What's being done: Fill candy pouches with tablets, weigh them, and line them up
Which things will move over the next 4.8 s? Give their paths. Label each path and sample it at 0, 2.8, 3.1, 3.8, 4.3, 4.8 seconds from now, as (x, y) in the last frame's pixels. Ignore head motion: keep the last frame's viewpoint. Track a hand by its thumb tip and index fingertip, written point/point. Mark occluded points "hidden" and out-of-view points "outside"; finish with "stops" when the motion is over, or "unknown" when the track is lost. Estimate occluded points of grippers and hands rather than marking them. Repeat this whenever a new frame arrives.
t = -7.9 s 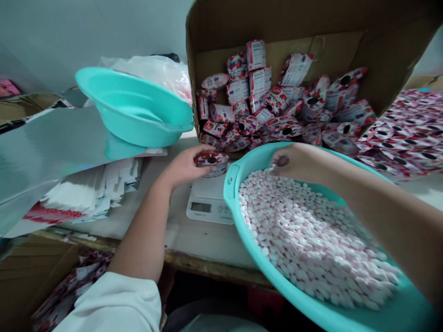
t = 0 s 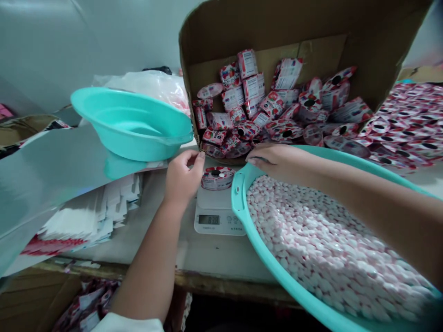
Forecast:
left hand: (204, 153)/(204, 161) (216, 161)/(216, 165) (214, 160)/(215, 162) (254, 195)/(249, 175) (249, 185)/(249, 178) (249, 187)/(248, 181)

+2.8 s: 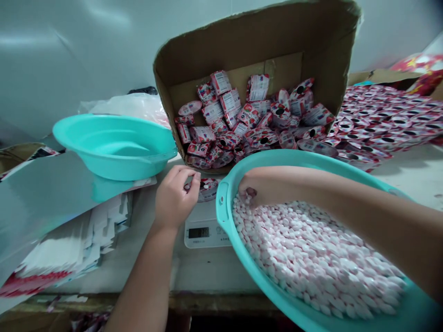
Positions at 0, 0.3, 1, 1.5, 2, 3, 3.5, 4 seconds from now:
small white tablet: hidden hidden (228, 193) (225, 190) (226, 194) (220, 189) (217, 186) (198, 182)
left hand: (197, 175)/(198, 179) (195, 175)/(196, 177) (233, 206)/(225, 188) (228, 197)/(225, 190) (228, 198)/(225, 193) (220, 198)/(224, 193) (216, 190)/(222, 182) (198, 184)/(201, 179)

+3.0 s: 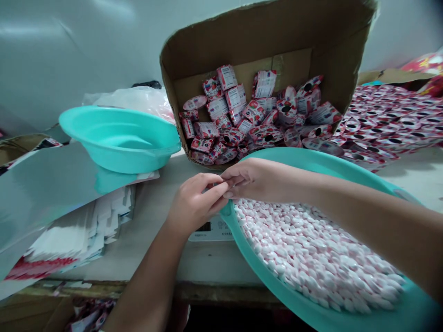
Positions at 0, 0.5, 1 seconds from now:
small white tablet: (225, 183) (222, 181) (202, 177)
left hand: (224, 193)/(228, 188) (221, 184)/(226, 177) (202, 178)/(205, 174)
right hand: (227, 197)/(224, 198) (226, 194)/(211, 189) (229, 184)/(217, 171)

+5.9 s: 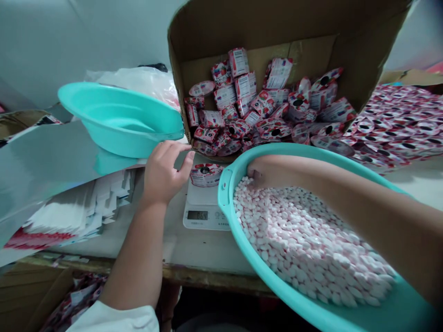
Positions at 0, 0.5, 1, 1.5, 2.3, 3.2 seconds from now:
small white tablet: hidden hidden (246, 165) (216, 177) hidden hidden
left hand: (192, 155)/(192, 151) (194, 155)/(194, 153) (197, 158)/(198, 155) (225, 182)/(225, 165) (208, 166)/(213, 162) (205, 167)/(209, 164)

